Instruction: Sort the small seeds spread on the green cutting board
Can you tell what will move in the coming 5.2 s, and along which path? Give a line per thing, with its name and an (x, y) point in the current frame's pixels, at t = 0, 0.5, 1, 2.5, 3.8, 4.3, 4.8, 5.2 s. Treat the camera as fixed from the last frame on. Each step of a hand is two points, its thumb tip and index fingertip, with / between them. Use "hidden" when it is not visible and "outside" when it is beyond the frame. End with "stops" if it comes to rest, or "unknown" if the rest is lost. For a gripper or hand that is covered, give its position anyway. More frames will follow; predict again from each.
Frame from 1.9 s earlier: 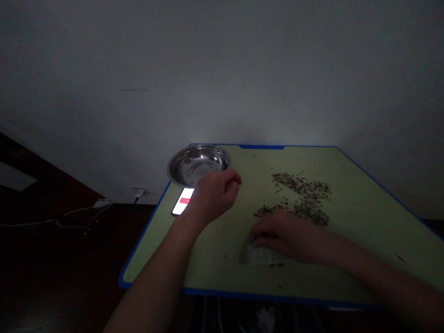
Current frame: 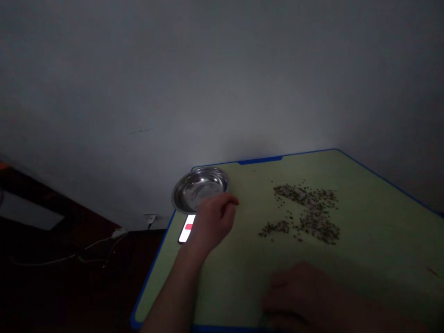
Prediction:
clear plastic protractor: (274, 322) (320, 227) (341, 189) (290, 218) (270, 219) (290, 189) (265, 169) (253, 189)
left hand: (230, 205)/(239, 206) (236, 210)/(246, 211) (238, 212)/(247, 214) (239, 212)/(246, 215) (240, 213)/(247, 215) (240, 212)/(248, 215) (241, 218)/(251, 218) (237, 212)/(247, 213)
right hand: (272, 323)/(274, 332) (321, 216)/(311, 216) (343, 180)/(338, 184) (291, 204)/(286, 209) (269, 211)/(264, 214) (292, 181)/(291, 185) (262, 164)/(261, 161) (249, 184)/(250, 188)

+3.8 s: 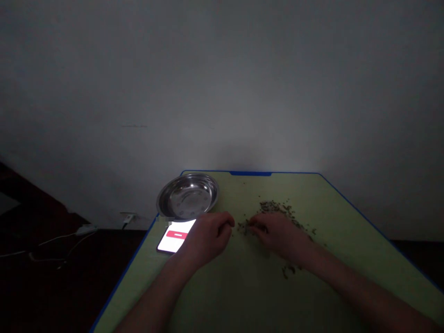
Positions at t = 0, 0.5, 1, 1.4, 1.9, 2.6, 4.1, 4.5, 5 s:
clear plastic protractor: (253, 235) (275, 207) (255, 183) (241, 202) (241, 219) (225, 252) (266, 253) stops
left hand: (226, 226)/(232, 229) (225, 226)/(233, 229) (226, 231)/(236, 233) (223, 226)/(232, 227) (204, 213)/(214, 215) (206, 214)/(215, 217) (216, 218)/(225, 222) stops
right hand: (253, 227)/(248, 229) (278, 199)/(276, 204) (252, 178)/(252, 175) (238, 197)/(238, 200) (239, 215)/(236, 217) (220, 239)/(214, 243) (269, 243)/(261, 248) (266, 238)/(258, 238) (266, 241)/(258, 243)

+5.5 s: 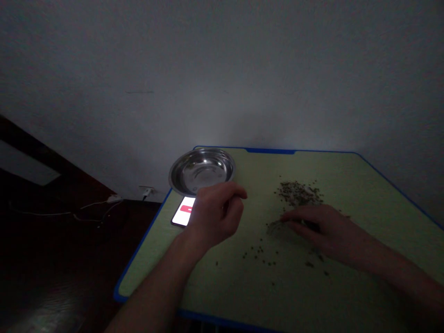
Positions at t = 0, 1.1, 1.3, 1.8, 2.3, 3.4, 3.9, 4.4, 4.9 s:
clear plastic protractor: (284, 234) (281, 227) (272, 234) (288, 212) (213, 253) (273, 244) (269, 296) (271, 298) (252, 288)
left hand: (234, 198)/(246, 202) (236, 199)/(247, 203) (237, 198)/(247, 202) (235, 197)/(246, 202) (210, 186)/(224, 188) (234, 187)/(243, 181) (240, 189)/(245, 189) stops
right hand: (287, 224)/(276, 225) (285, 218)/(275, 218) (274, 224)/(264, 223) (289, 202)/(283, 203) (206, 238)/(210, 241) (271, 232)/(266, 237) (264, 276)/(259, 281) (266, 280)/(263, 289) (242, 270)/(235, 273)

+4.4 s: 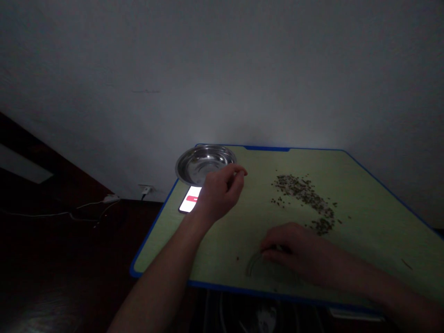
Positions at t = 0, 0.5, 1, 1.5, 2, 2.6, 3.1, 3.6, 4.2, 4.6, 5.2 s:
clear plastic protractor: (269, 267) (253, 261) (265, 276) (326, 222) (321, 244) (323, 181) (341, 204) (333, 202) (345, 240) (317, 239) (309, 228)
left hand: (241, 175)/(246, 178) (241, 175)/(245, 178) (242, 176)/(245, 180) (243, 178)/(246, 181) (243, 179)/(245, 183) (248, 185)/(248, 191) (250, 186)/(250, 192) (250, 187)/(248, 193) (251, 188)/(250, 193) (250, 189)/(250, 195) (250, 191)/(250, 197)
right hand: (265, 253)/(263, 262) (244, 246)/(238, 251) (260, 260)/(257, 270) (323, 211)/(316, 218) (320, 233)/(316, 242) (319, 170)/(317, 177) (341, 193)/(344, 202) (337, 192)/(338, 197) (342, 225)/(347, 239) (315, 224)/(314, 233) (303, 215)/(306, 226)

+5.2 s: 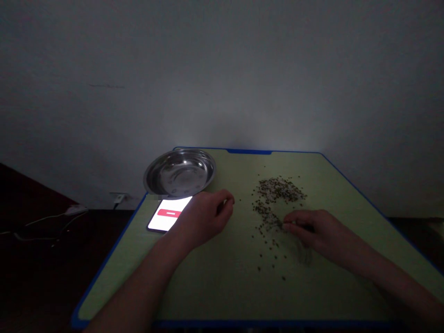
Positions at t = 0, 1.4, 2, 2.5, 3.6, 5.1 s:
clear plastic protractor: (291, 240) (311, 268) (304, 257) (306, 260) (282, 246) (278, 248)
right hand: (285, 226)/(288, 237) (304, 251)/(307, 267) (298, 241)/(294, 249) (301, 243)/(296, 253) (281, 229)/(275, 232) (279, 230)/(273, 235)

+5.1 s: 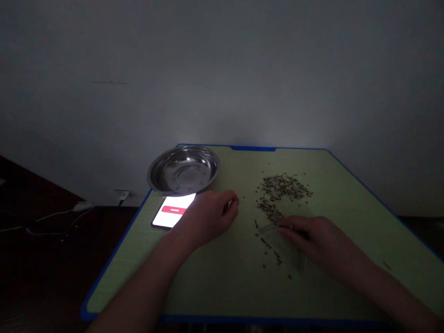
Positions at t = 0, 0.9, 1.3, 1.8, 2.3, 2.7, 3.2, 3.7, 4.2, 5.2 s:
clear plastic protractor: (283, 246) (279, 247) (284, 244) (283, 234) (272, 219) (265, 235) (276, 271) (262, 290) (260, 304) (287, 265)
right hand: (284, 227)/(278, 232) (280, 230)/(273, 234) (287, 227)/(279, 229) (284, 219)/(280, 222) (269, 207)/(268, 209) (258, 223)/(260, 228) (272, 250)/(270, 259) (253, 269)/(252, 275) (253, 287)/(257, 300) (278, 254)/(276, 263)

